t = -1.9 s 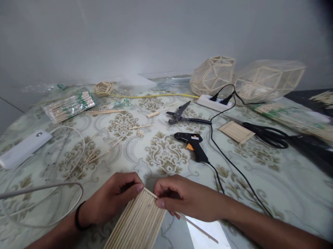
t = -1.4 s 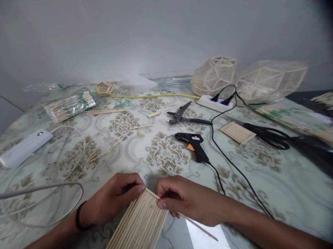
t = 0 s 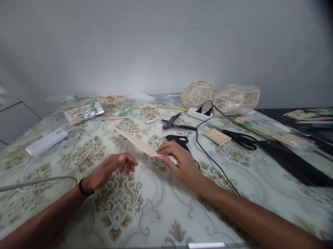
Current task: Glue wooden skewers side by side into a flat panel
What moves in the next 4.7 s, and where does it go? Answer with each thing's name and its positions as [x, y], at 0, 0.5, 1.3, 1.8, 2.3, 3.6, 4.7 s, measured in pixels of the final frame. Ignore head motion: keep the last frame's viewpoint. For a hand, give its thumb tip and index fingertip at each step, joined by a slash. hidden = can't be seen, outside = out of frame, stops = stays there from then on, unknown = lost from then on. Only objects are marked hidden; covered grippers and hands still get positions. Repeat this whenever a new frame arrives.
wooden skewer panel with cross stick: [139, 144] [123, 154] [120, 152] [124, 156] [127, 156] [129, 157] [128, 159]
left hand: [125, 154]/[136, 166] [142, 178]/[141, 188] [141, 182]/[136, 189] [144, 189]/[141, 193] [144, 189]/[142, 193] [145, 193]/[142, 200] [148, 197]/[149, 209]
right hand: [159, 157]/[159, 159] [150, 171]/[144, 173] [140, 178]/[155, 185] [147, 175]/[159, 192] [148, 177]/[159, 190] [148, 186]/[158, 194] [148, 187]/[161, 200]

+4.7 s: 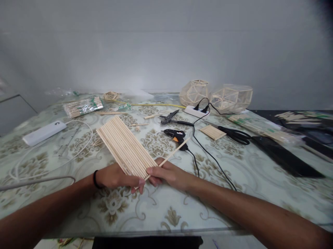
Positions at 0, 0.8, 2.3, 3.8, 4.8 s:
wooden skewer panel with cross stick: [126, 147] [133, 144] [125, 145] [120, 148] [119, 148]
left hand: [144, 182]/[145, 194] [146, 180]/[147, 192] [144, 184]/[150, 186] [145, 184]/[151, 190] [143, 183]/[149, 183]
right hand: [145, 171]/[157, 185] [144, 173]/[152, 187] [143, 172]/[150, 188] [142, 179]/[151, 191] [143, 181]/[149, 189]

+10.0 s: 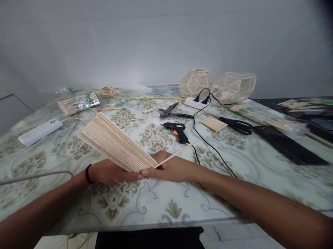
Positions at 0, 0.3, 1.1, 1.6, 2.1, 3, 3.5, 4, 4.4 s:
right hand: [142, 176]/[152, 182] [142, 175]/[151, 182] [142, 175]/[148, 182] [142, 174]/[147, 182] [142, 174]/[149, 182] [142, 175]/[147, 182] stops

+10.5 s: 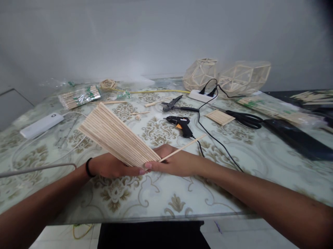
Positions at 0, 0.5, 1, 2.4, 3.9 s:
right hand: [144, 168]/[147, 175] [144, 167]/[147, 174] [143, 168]/[152, 174] [144, 168]/[151, 174] [145, 169]/[157, 173]

